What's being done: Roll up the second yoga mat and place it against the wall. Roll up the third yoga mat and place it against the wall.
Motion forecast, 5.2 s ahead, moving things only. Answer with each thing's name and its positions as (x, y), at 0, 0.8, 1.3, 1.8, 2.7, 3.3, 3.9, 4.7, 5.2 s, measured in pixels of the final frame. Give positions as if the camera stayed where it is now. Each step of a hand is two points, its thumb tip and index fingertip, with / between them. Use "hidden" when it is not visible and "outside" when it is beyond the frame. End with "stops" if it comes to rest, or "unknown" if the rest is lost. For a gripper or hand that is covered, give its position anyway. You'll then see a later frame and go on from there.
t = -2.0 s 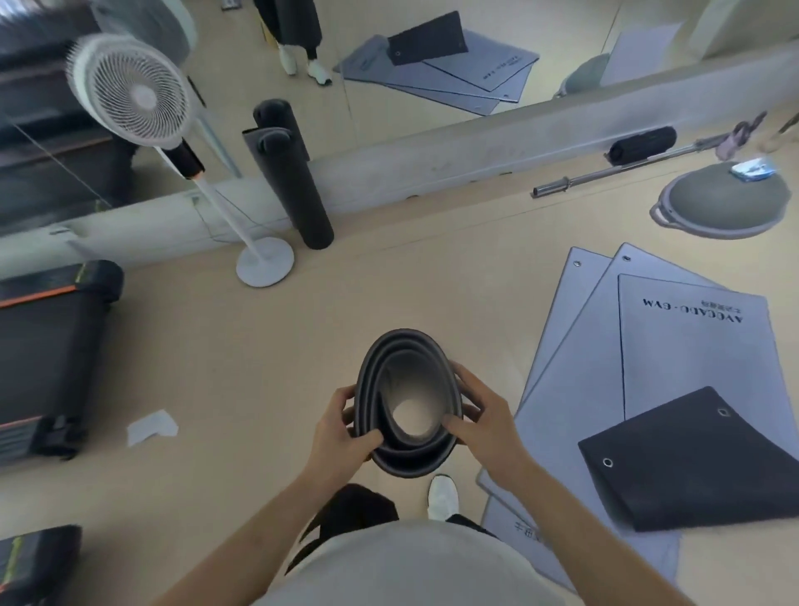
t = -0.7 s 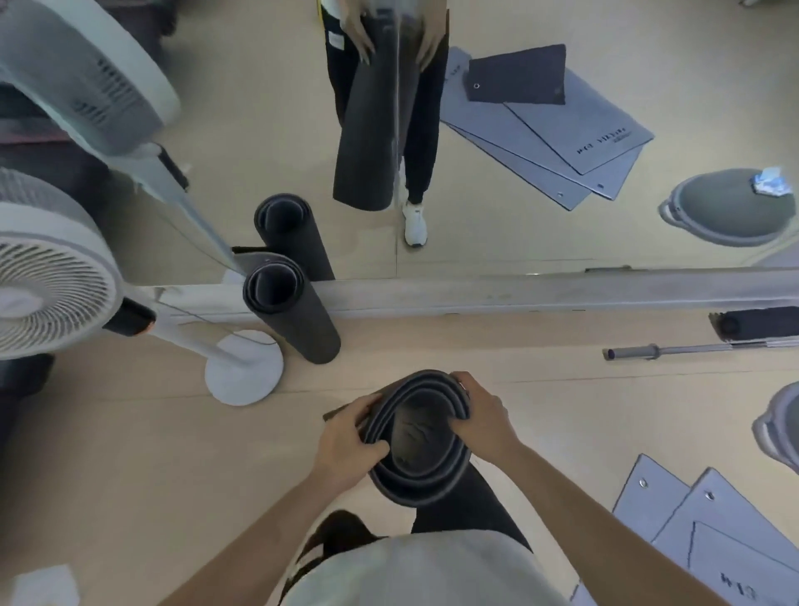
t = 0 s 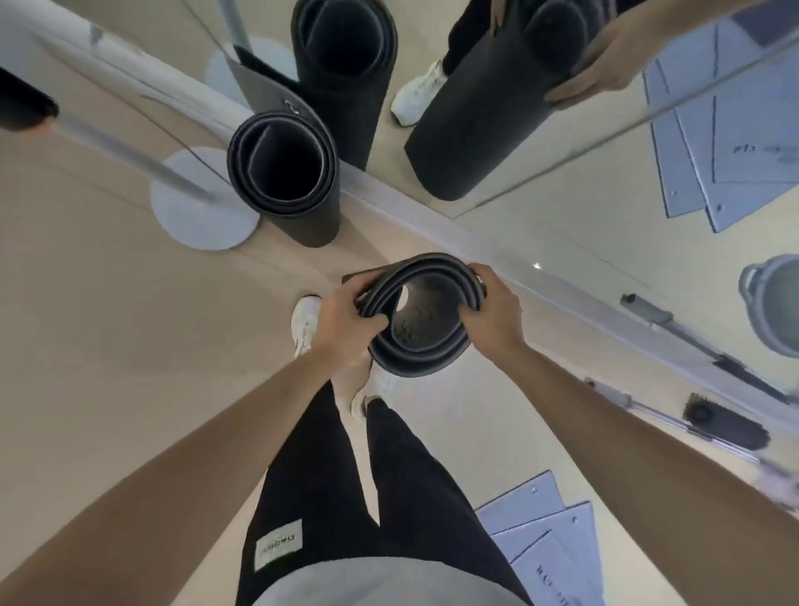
rolled black yoga mat: (419, 314) (403, 219) (391, 218) (391, 218) (391, 218) hidden hidden hidden hidden
left hand: (377, 325)/(389, 278) (367, 268)/(364, 230) (343, 303)/(344, 284) (388, 375)/(398, 368) outside outside outside outside outside
right hand: (467, 308)/(462, 274) (444, 230)/(443, 228) (450, 282)/(454, 265) (512, 408)/(515, 390) outside outside outside outside outside

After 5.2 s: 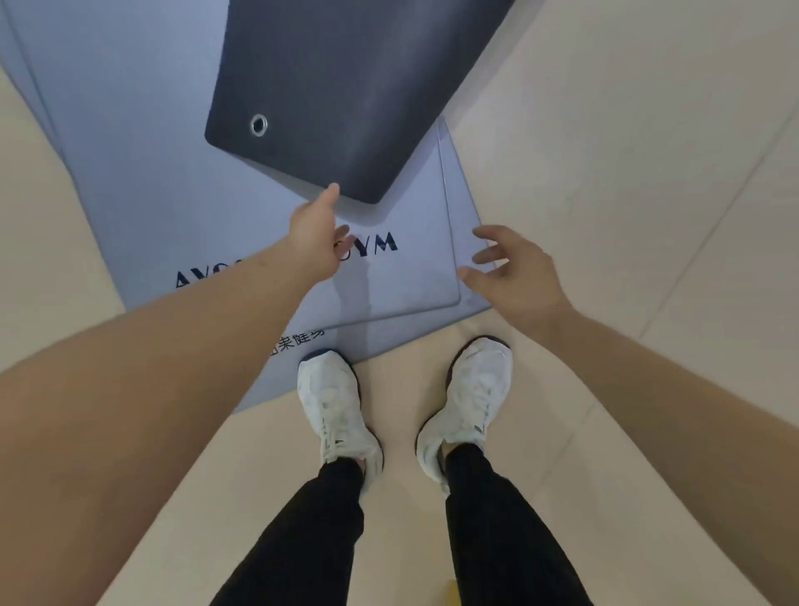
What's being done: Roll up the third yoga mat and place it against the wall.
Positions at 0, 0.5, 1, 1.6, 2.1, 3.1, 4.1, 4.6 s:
blue yoga mat with black underside: (337, 75) (355, 30) (285, 178) (295, 197) (319, 207) (421, 133) (389, 476) (406, 470)
left hand: (344, 189)/(340, 203) (328, 198)/(323, 189) (203, 404)/(203, 399) (266, 269)/(238, 236) (320, 331)/(293, 286) (529, 293)/(546, 234) (387, 562)/(384, 533) (441, 499)/(427, 482)
right hand: (460, 268)/(472, 232) (427, 207)/(437, 145) (303, 313)/(277, 253) (331, 332)/(306, 291) (456, 161)/(483, 131) (574, 380)/(574, 304) (574, 503)/(590, 529) (469, 556)/(481, 514)

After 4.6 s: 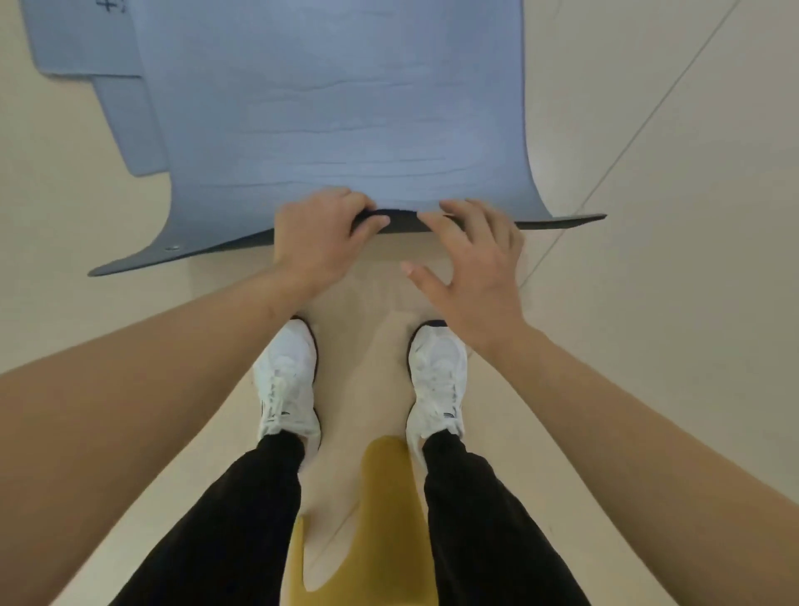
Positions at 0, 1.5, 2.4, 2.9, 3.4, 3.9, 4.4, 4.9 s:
blue yoga mat with black underside: (343, 125) (348, 146) (344, 205) (338, 199) (344, 193) (343, 151) (341, 119) (334, 83)
left hand: (381, 209)/(366, 209) (330, 239)/(310, 213) (324, 297)/(307, 264) (337, 286)/(325, 234) (331, 247)/(314, 215) (341, 242)/(313, 188) (343, 161)/(316, 114) (345, 206)/(328, 115)
right hand: (405, 260)/(427, 220) (387, 240)/(424, 207) (372, 274)/(420, 271) (378, 247)/(398, 221) (375, 275)/(400, 230) (373, 216)/(390, 180) (379, 213)/(407, 143) (380, 164)/(401, 98)

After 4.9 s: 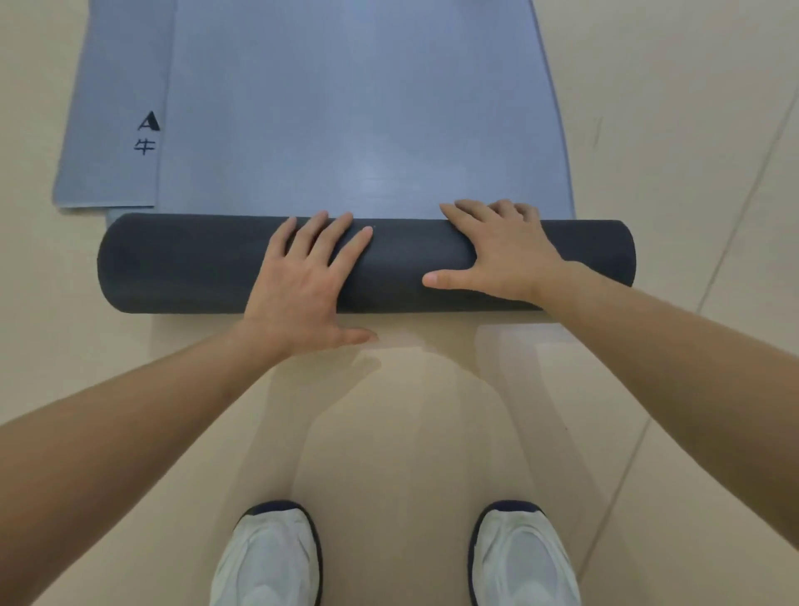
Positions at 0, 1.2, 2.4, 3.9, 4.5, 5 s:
blue yoga mat with black underside: (368, 187) (354, 334) (355, 333) (364, 227) (359, 340) (354, 398)
left hand: (376, 332)/(359, 224) (362, 470)/(351, 418) (382, 347)/(368, 315) (395, 269)/(358, 224) (405, 369)/(338, 380) (375, 436)/(354, 393)
right hand: (425, 274)/(445, 207) (425, 461)/(461, 422) (402, 418)/(438, 350) (407, 278)/(450, 237) (408, 398)/(448, 389) (406, 423)/(444, 406)

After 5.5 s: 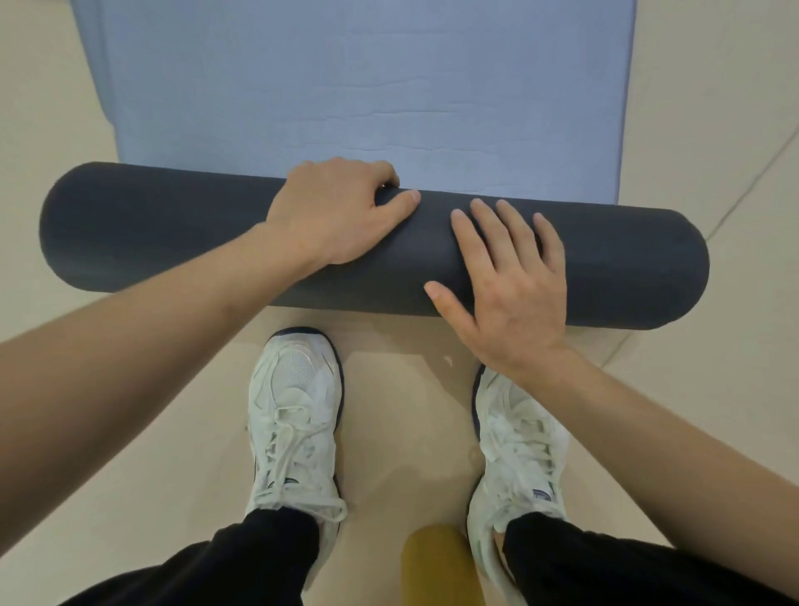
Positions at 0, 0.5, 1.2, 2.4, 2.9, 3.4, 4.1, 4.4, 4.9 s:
blue yoga mat with black underside: (375, 212) (372, 178) (373, 105) outside (394, 40) (374, 18) (382, 65) (388, 71) (435, 77)
left hand: (416, 184)/(394, 181) (384, 218)/(363, 166) (393, 71)/(383, 60) outside (400, 119)/outside (418, 74)/outside (407, 109)/(323, 16) (406, 92)/(346, 4) (431, 130)/(388, 91)
right hand: (436, 270)/(469, 216) (440, 205)/(466, 168) (473, 139)/(502, 94) (488, 108)/outside (454, 122)/(457, 81) (444, 131)/(487, 25) (421, 148)/(447, 102) (391, 222)/(434, 81) (499, 184)/(531, 82)

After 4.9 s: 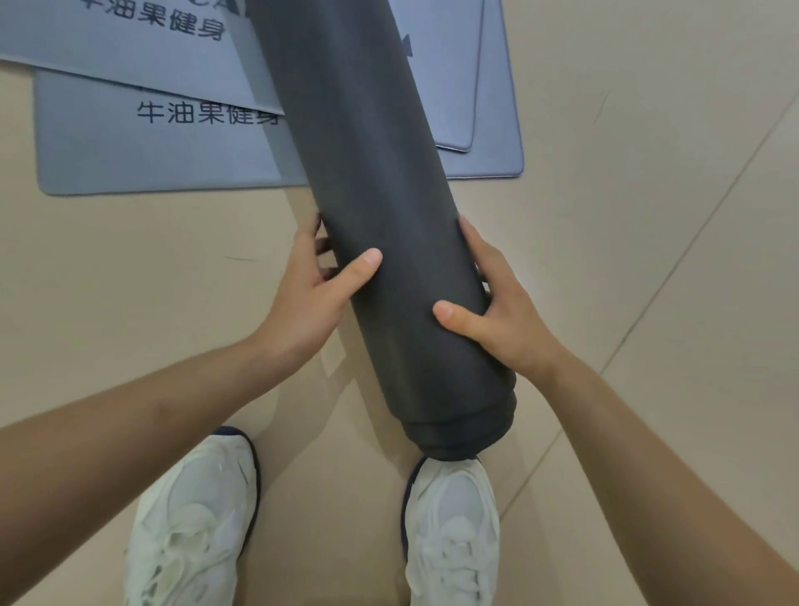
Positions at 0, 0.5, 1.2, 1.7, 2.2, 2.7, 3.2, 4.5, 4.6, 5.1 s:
blue yoga mat with black underside: (381, 206) (412, 186) (469, 200) (446, 212) (463, 231) hidden hidden hidden hidden hidden
left hand: (374, 249)/(339, 209) (459, 241)/(427, 260) (482, 298)/(421, 214) (413, 287)/(373, 225) (426, 293)/(401, 222) unknown
right hand: (432, 304)/(463, 219) (488, 300)/(537, 216) (491, 308)/(500, 263) (426, 340)/(502, 272) (463, 333)/(520, 281) unknown

